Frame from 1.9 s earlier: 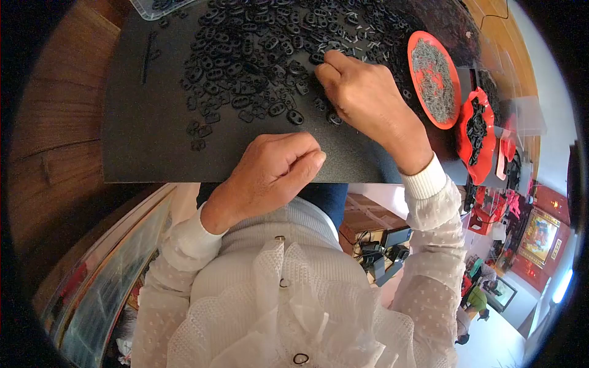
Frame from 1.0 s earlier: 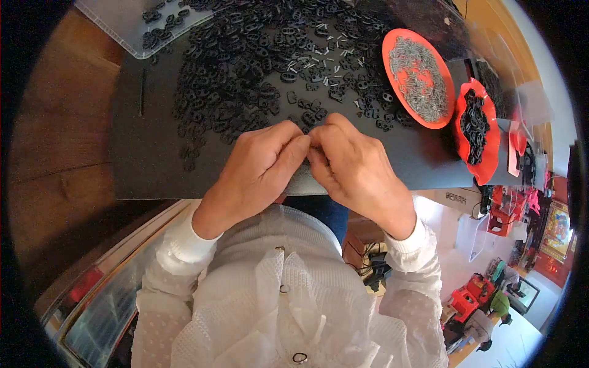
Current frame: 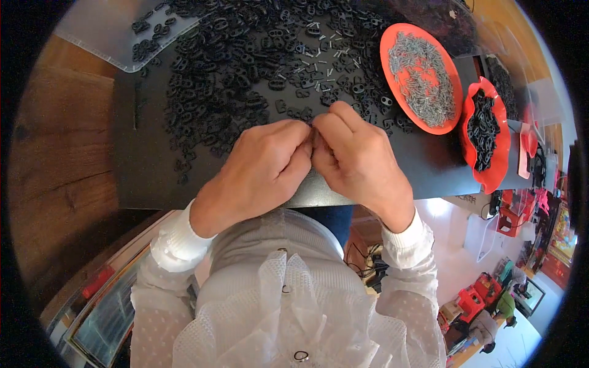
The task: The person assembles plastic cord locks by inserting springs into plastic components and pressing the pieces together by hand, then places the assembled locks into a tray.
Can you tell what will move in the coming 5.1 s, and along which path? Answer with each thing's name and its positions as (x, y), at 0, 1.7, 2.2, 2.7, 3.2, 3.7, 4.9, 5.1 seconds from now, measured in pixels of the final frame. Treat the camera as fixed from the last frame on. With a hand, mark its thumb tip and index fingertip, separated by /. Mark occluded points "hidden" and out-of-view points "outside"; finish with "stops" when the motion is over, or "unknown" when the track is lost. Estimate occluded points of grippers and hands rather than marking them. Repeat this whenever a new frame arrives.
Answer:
black plastic cord lock plunger: hidden hidden hidden hidden hidden (290, 95) (276, 152) (277, 156)
left hand: (305, 145)/(302, 144) (272, 35)/(277, 27) (306, 48)/(306, 44) (313, 50)/(315, 48) (302, 51)/(292, 53) (285, 101)/(285, 103) (263, 147)/(270, 165) (264, 149)/(274, 180)
right hand: (327, 140)/(324, 131) (346, 163)/(345, 158) (336, 170)/(335, 163) (335, 175)/(332, 168) (346, 116)/(343, 116) (300, 101)/(307, 105) (288, 153)/(285, 147) (281, 160)/(279, 154)

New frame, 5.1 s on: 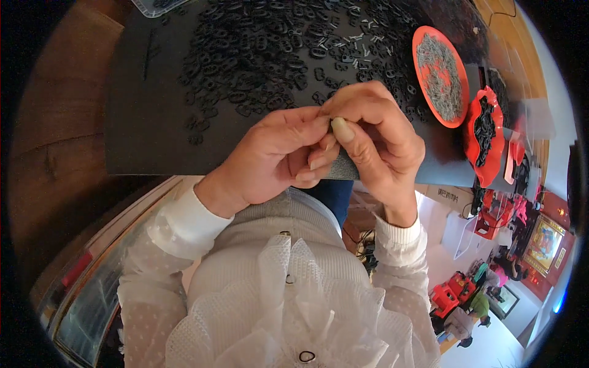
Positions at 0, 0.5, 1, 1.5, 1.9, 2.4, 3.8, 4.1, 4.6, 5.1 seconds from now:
black plastic cord lock plunger: (327, 119) (330, 129) (321, 117) (318, 124) (310, 129) (311, 128) (319, 139) (327, 151) (329, 147) (330, 154)
small metal spring: hidden hidden hidden hidden hidden (317, 119) hidden hidden (338, 144) hidden
left hand: (316, 109)/(322, 142) (323, 115)/(327, 136) (312, 117)/(318, 122) (315, 130)/(316, 133) (306, 134)/(311, 144) (307, 133)/(309, 144) (315, 142)/(304, 150) (319, 150)/(310, 154) (322, 148)/(317, 153) (324, 153)/(316, 157)
right hand: (336, 122)/(337, 115) (330, 109)/(337, 103) (347, 97)/(346, 91) (325, 105)/(323, 107) (337, 106)/(332, 110) (325, 113)/(324, 118) (329, 137)/(334, 135) (332, 144)/(336, 145) (350, 138)/(350, 136) (340, 155)/(343, 152)

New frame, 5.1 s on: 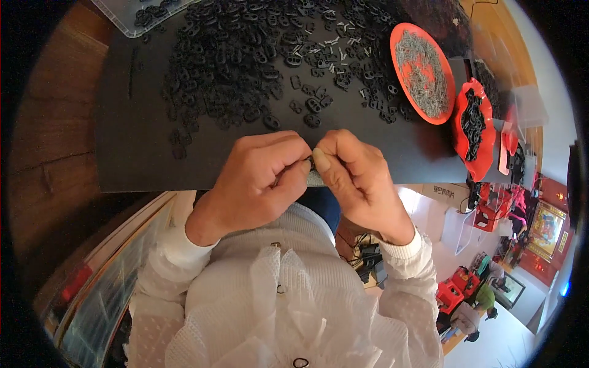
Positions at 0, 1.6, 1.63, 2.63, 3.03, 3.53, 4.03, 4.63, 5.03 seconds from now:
black plastic cord lock plunger: (310, 163) (287, 139) (288, 140) (293, 141) (293, 140) hidden hidden hidden hidden
black oval cord lock housing: hidden (312, 118) (313, 120) (309, 139) (305, 140) (301, 139) (300, 128) (301, 135) (301, 136)
left hand: (303, 162)/(296, 166) (281, 140)/(274, 153) (282, 140)/(274, 153) (286, 147)/(281, 158) (288, 145)/(285, 157) (288, 145)/(285, 158) (285, 132)/(287, 151) (292, 129)/(286, 149) (288, 134)/(285, 148)
right hand: (320, 163)/(323, 160) (314, 103)/(317, 125) (316, 105)/(319, 128) (307, 127)/(310, 136) (301, 129)/(307, 138) (297, 129)/(312, 140) (291, 154)/(304, 120) (295, 156)/(313, 133) (292, 152)/(313, 148)

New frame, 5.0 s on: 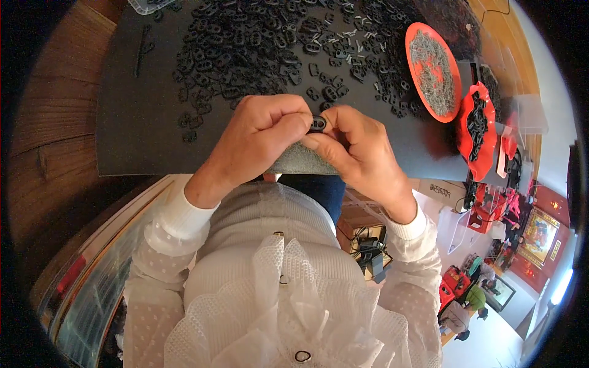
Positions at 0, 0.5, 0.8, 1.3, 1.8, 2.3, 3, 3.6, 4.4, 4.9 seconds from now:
black oval cord lock housing: (313, 48) (313, 48) (313, 48) (313, 48) (313, 48) (313, 48) (313, 48) (313, 48) (314, 51) (324, 63)
left hand: (304, 120)/(299, 134) (304, 122)/(295, 137) (302, 119)/(294, 139) (302, 121)/(293, 141) (298, 128)/(286, 142) (305, 134)/(289, 147) (357, 165)/(329, 165) (325, 151)/(301, 158) stops
right hand: (306, 138)/(327, 136) (312, 143)/(323, 146) (318, 144)/(328, 119) (311, 147)/(323, 117) (299, 147)/(320, 135) (321, 133)/(324, 139) (495, 139)/(489, 141) (357, 95)/(358, 72) (323, 59)/(318, 44) (354, 75)/(348, 61)

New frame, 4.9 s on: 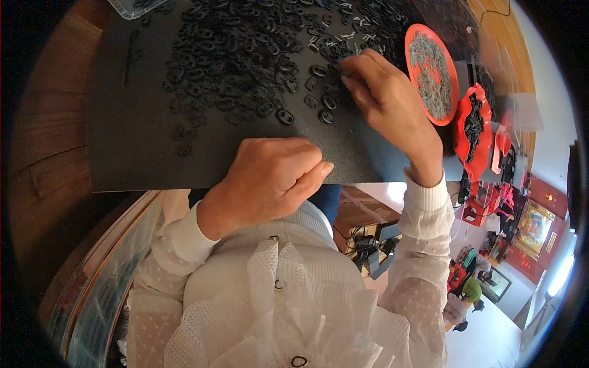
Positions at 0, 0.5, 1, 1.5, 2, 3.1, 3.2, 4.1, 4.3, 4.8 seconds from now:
black plastic cord lock plunger: (311, 84) hidden hidden hidden hidden (312, 145) (311, 146) (312, 142) (307, 139) (306, 137)
left hand: (324, 166)/(300, 172) (321, 162)/(298, 170) (321, 161)/(299, 169) (311, 136)/(300, 138) (324, 134)/(313, 135) (304, 144)/(298, 151) (304, 144)/(298, 151) (306, 143)/(300, 150) (301, 140)/(297, 148) (299, 140)/(296, 148)
right hand: (353, 81)/(348, 66) (328, 73)/(327, 58) (315, 84)/(320, 75) (340, 108)/(335, 106) (341, 136)/(345, 140) (347, 13)/(346, 7) (345, 14)/(345, 8) (356, 48)/(345, 36) (344, 111)/(337, 103) (329, 121)/(332, 130)

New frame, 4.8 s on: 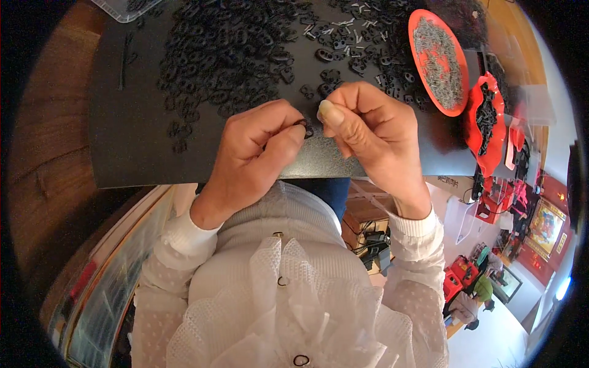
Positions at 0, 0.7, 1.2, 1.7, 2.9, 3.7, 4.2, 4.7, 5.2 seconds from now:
black plastic cord lock plunger: (306, 129) (306, 124) (302, 129) (299, 133) (306, 145) (306, 143) (306, 141) (310, 136) (316, 145)
small metal spring: (315, 104) (311, 117) hidden hidden (317, 145) (317, 143) (317, 139) (319, 133) (326, 141)
black oval cord lock housing: (324, 55) (324, 55) (324, 55) (324, 55) (324, 55) (324, 55) (307, 57) (304, 94) (307, 119)
left hand: (295, 132)/(291, 140) (300, 131)/(294, 137) (300, 135)/(291, 142) (295, 136)/(288, 149) (298, 146)/(292, 150) (297, 145)/(292, 151) (297, 145)/(290, 149) (302, 142)/(310, 139) (309, 148)/(318, 144)
right hand: (324, 110)/(329, 119) (315, 108)/(318, 120) (307, 126)/(320, 126) (312, 136)/(317, 132) (333, 44)/(326, 34) (335, 64)/(340, 52) (314, 59)/(313, 48) (308, 107)/(309, 111) (313, 116)/(318, 122)

